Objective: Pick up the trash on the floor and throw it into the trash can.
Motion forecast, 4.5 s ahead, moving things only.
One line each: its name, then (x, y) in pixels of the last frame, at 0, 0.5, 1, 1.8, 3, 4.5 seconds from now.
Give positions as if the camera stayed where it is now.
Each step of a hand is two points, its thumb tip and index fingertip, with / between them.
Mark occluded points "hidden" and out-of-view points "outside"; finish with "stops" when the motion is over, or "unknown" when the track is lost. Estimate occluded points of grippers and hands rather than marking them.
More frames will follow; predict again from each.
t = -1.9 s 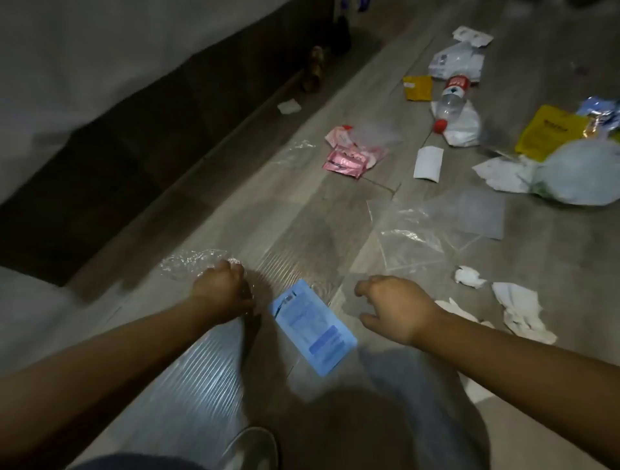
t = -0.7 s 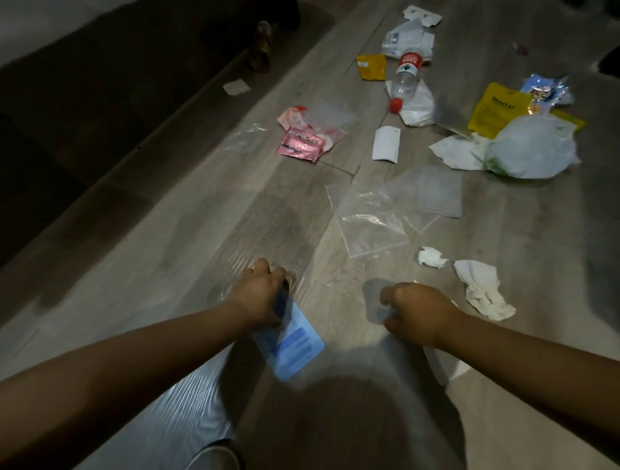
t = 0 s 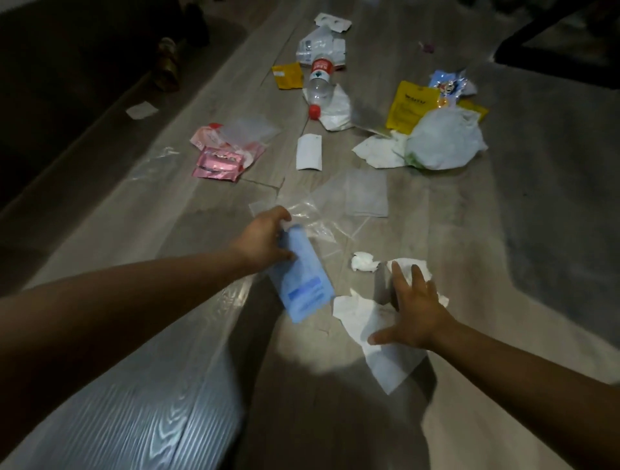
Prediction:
blue pouch with clear plastic wrappers: (299, 273) (328, 281) (336, 272) (337, 269) (341, 269) (351, 259)
crumpled white tissues: (381, 325) (392, 306) (398, 291) (403, 285) (404, 282) (453, 283)
left hand: (296, 258)/(288, 222) (317, 278)/(301, 203) (323, 267)/(334, 197) (325, 263)/(348, 208) (336, 255)/(355, 206) (320, 235)/(319, 244)
right hand: (366, 335)/(392, 261) (371, 325)/(377, 247) (380, 307)/(388, 256) (381, 305)/(392, 256) (381, 305)/(393, 253) (430, 256)/(430, 263)

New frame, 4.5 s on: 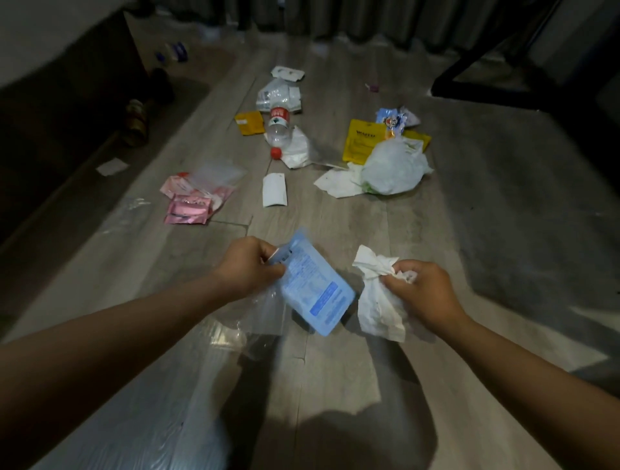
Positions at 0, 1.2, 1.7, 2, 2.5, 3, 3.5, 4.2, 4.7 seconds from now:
blue pouch with clear plastic wrappers: (308, 285) (291, 296) (301, 288) (302, 285) (295, 257) (299, 127) hidden hidden hidden
crumpled white tissues: (381, 296) (367, 294) (353, 293) (352, 294) (365, 275) (525, 108) hidden hidden hidden
left hand: (282, 266)/(280, 274) (272, 281)/(267, 242) (290, 273)/(274, 243) (287, 270)/(281, 257) (267, 245)/(258, 253) (230, 120)/(160, 106) unknown
right hand: (382, 273)/(383, 279) (367, 274)/(371, 284) (350, 276)/(350, 280) (349, 277)/(351, 283) (365, 258)/(365, 261) (517, 88)/(558, 70) unknown

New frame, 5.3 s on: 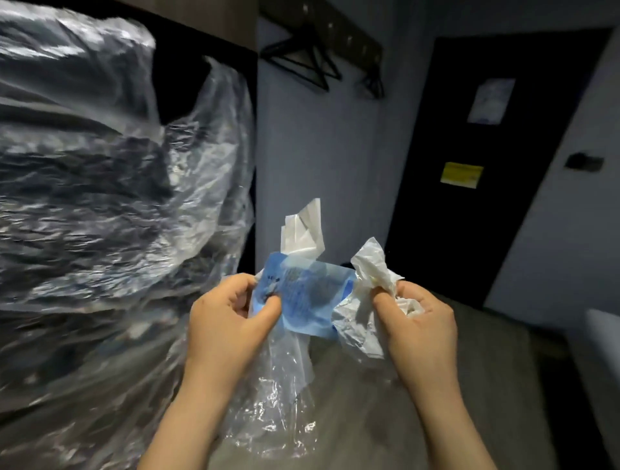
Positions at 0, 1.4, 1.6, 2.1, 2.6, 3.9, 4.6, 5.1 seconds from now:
blue pouch with clear plastic wrappers: (299, 298) (395, 242) (390, 236) (380, 217) (363, 207) (346, 266) (345, 274) (340, 272)
crumpled white tissues: (366, 299) (433, 243) (422, 235) (406, 220) (385, 211) (364, 265) (356, 278) (343, 282)
left hand: (280, 301)/(276, 296) (379, 245)/(378, 245) (375, 239)/(373, 239) (365, 223)/(363, 221) (353, 213)/(350, 212) (338, 274)/(334, 276) (338, 284)/(335, 286) (335, 284)/(333, 285)
right hand: (379, 297)/(396, 320) (436, 239)/(438, 245) (425, 232)/(426, 237) (407, 217)/(408, 219) (385, 210)/(386, 209) (363, 263)/(364, 264) (356, 275)/(358, 277) (345, 280)/(344, 279)

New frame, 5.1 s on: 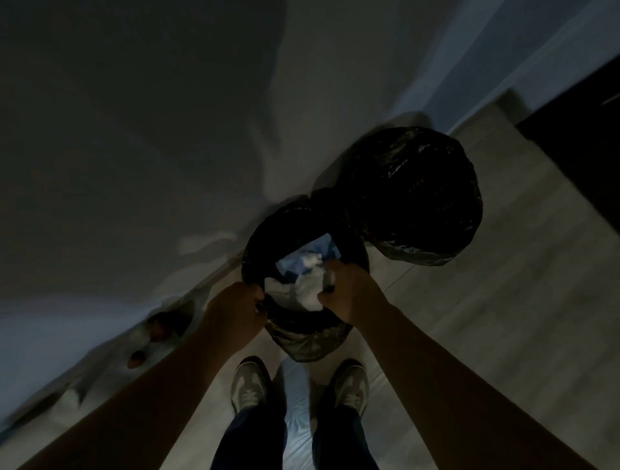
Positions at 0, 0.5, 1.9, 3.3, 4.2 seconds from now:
crumpled white tissues: (310, 286) (316, 316) hidden hidden hidden
left hand: (262, 306)/(259, 294) (235, 413)/(231, 350) unknown
right hand: (317, 290)/(327, 258) (348, 352)/(343, 304) unknown

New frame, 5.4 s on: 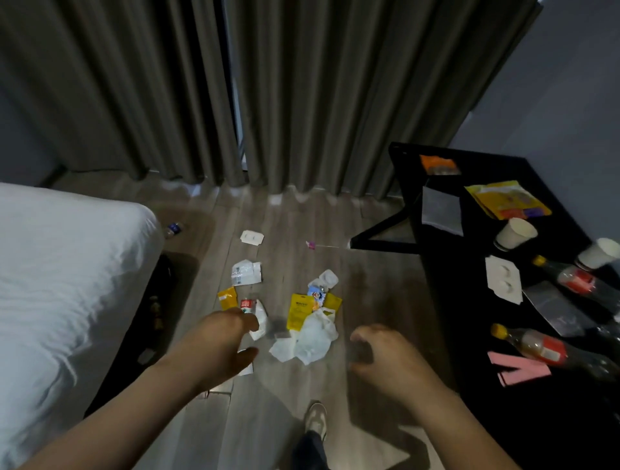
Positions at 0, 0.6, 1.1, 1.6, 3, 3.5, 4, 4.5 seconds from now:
white plastic bag with green print: (316, 337) (316, 337) (316, 337) (316, 337) (320, 351) (323, 350) (322, 348) (317, 349)
left hand: (263, 346)/(267, 321) (295, 294)/(293, 282) (283, 317)/(281, 309) (281, 334)/(281, 325) (296, 343)/(294, 320) (295, 347)/(294, 322) (295, 344)/(292, 325) (293, 343)/(292, 331)
right hand: (348, 363)/(346, 335) (353, 299)/(353, 281) (312, 321)/(320, 303) (302, 339)/(309, 315) (321, 345)/(322, 342) (311, 349)/(325, 337) (305, 349)/(325, 334) (306, 349)/(316, 335)

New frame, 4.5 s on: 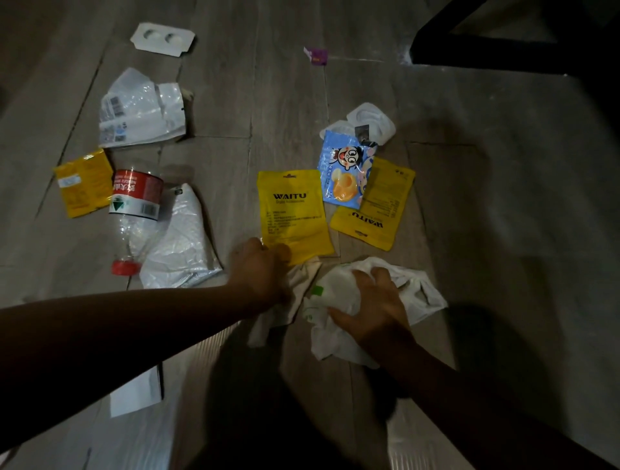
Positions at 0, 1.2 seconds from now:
white plastic bag with green print: (366, 308) (378, 185)
yellow pouch with white tissue: (291, 254) (261, 153)
left hand: (291, 295)/(286, 261) (256, 141)/(233, 140)
right hand: (330, 310)/(354, 268) (371, 160)/(382, 160)

